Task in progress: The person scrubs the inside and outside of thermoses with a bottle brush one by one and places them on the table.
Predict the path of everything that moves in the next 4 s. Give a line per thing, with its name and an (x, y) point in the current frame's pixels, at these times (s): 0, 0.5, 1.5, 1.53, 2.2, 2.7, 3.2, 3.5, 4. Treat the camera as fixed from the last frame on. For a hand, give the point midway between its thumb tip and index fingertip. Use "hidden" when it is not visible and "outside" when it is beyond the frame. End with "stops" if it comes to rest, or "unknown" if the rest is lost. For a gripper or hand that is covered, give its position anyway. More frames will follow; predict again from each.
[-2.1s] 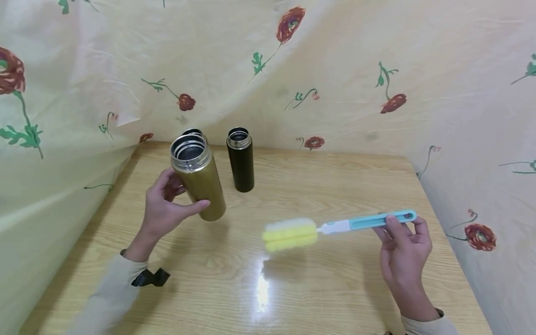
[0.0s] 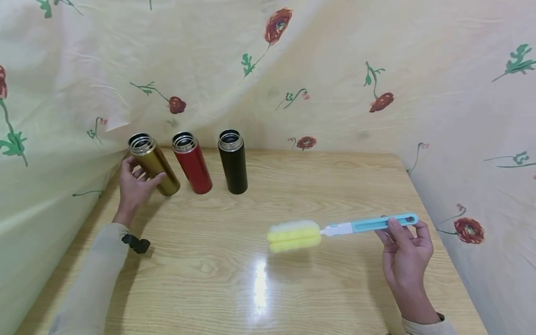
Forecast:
red thermos: (193, 164) (193, 164) (193, 164) (193, 164) (193, 164) (192, 164) (194, 174) (199, 179) (208, 192)
bottle brush with blue handle and yellow sponge: (343, 229) (341, 227) (340, 224) (340, 224) (337, 227) (340, 225) (345, 213) (354, 201) (373, 171)
left hand: (160, 163) (158, 163) (185, 176) (187, 176) (198, 165) (200, 163) (202, 173) (206, 180) (214, 190)
right hand: (406, 219) (403, 217) (402, 214) (402, 214) (400, 217) (402, 215) (407, 202) (417, 185) (441, 149)

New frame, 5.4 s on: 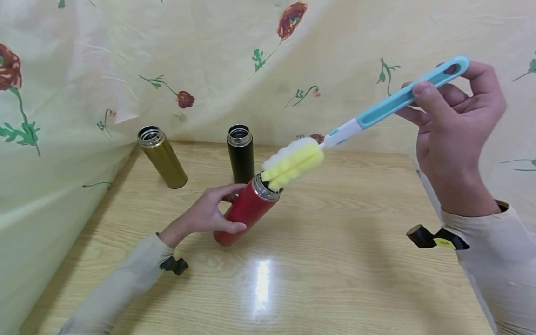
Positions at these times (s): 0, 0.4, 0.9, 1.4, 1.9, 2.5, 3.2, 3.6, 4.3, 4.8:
red thermos: (247, 209) (247, 211) (248, 216) (250, 218) (251, 219) (252, 221) (255, 220) stops
bottle brush with blue handle and yellow sponge: (358, 124) (354, 127) (348, 132) (341, 139) (332, 145) (324, 153) (318, 158) (315, 162) (306, 169) (302, 175)
left hand: (256, 207) (257, 209) (259, 212) (262, 215) (262, 216) (262, 218) (266, 216) stops
right hand: (436, 80) (426, 83) (414, 84) (404, 90) (392, 99) (382, 106) (373, 113) (369, 114) (357, 125) (353, 133)

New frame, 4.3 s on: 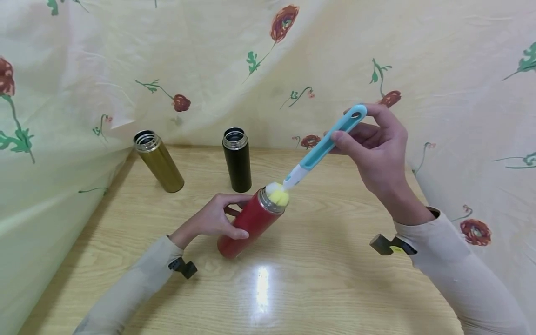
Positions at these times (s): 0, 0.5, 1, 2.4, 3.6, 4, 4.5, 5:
bottle brush with blue handle and yellow sponge: (300, 170) (296, 177) (284, 189) (286, 189) (294, 186) (294, 187) (287, 192) (285, 193)
right hand: (349, 127) (345, 135) (321, 158) (329, 152) (342, 144) (342, 143) (328, 158) (321, 167)

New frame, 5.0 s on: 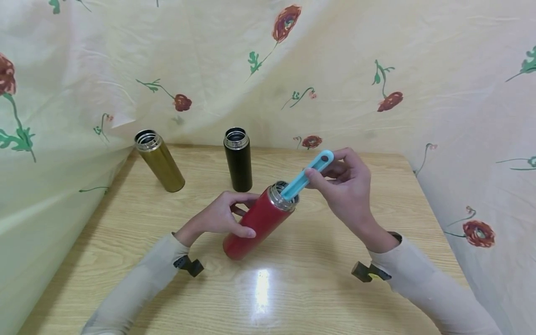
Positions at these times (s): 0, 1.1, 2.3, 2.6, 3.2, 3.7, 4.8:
red thermos: (260, 220) (258, 223) (253, 230) (254, 229) (257, 227) (259, 223) (261, 220)
bottle brush with blue handle and yellow sponge: (286, 194) (287, 195) (298, 189) (300, 188) (307, 184) (306, 182) (288, 195)
left hand: (270, 215) (267, 219) (263, 224) (264, 224) (265, 223) (267, 219) (270, 216)
right hand: (323, 168) (327, 165) (349, 151) (352, 151) (361, 146) (360, 145) (326, 170)

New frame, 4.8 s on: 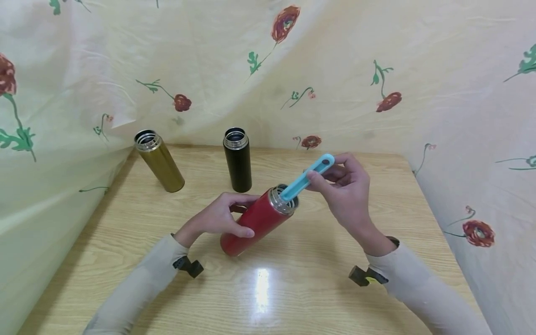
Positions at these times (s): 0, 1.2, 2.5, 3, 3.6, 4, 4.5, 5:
bottle brush with blue handle and yellow sponge: (286, 195) (289, 194) (300, 184) (303, 182) (297, 189) (286, 197) stops
right hand: (325, 171) (336, 161) (355, 145) (359, 143) (350, 152) (332, 164) (321, 174) (328, 168)

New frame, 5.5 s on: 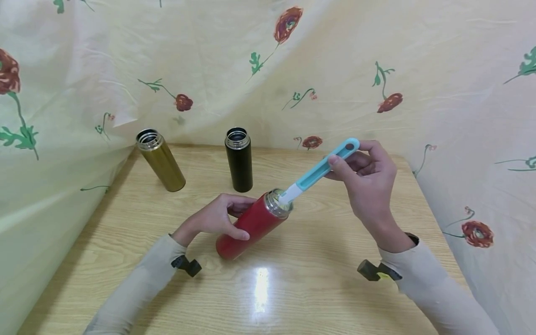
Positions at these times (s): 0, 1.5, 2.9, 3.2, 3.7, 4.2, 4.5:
red thermos: (255, 223) (245, 218) (243, 216) (242, 216) (236, 217) (237, 212) (244, 209)
bottle brush with blue handle and yellow sponge: (295, 190) (307, 183) (322, 174) (325, 172) (383, 147) (388, 145) (377, 148)
left hand: (264, 219) (257, 215) (254, 213) (253, 213) (247, 215) (244, 207) (250, 203)
right hand: (344, 155) (369, 150) (388, 142) (393, 140) (476, 114) (480, 117) (459, 123)

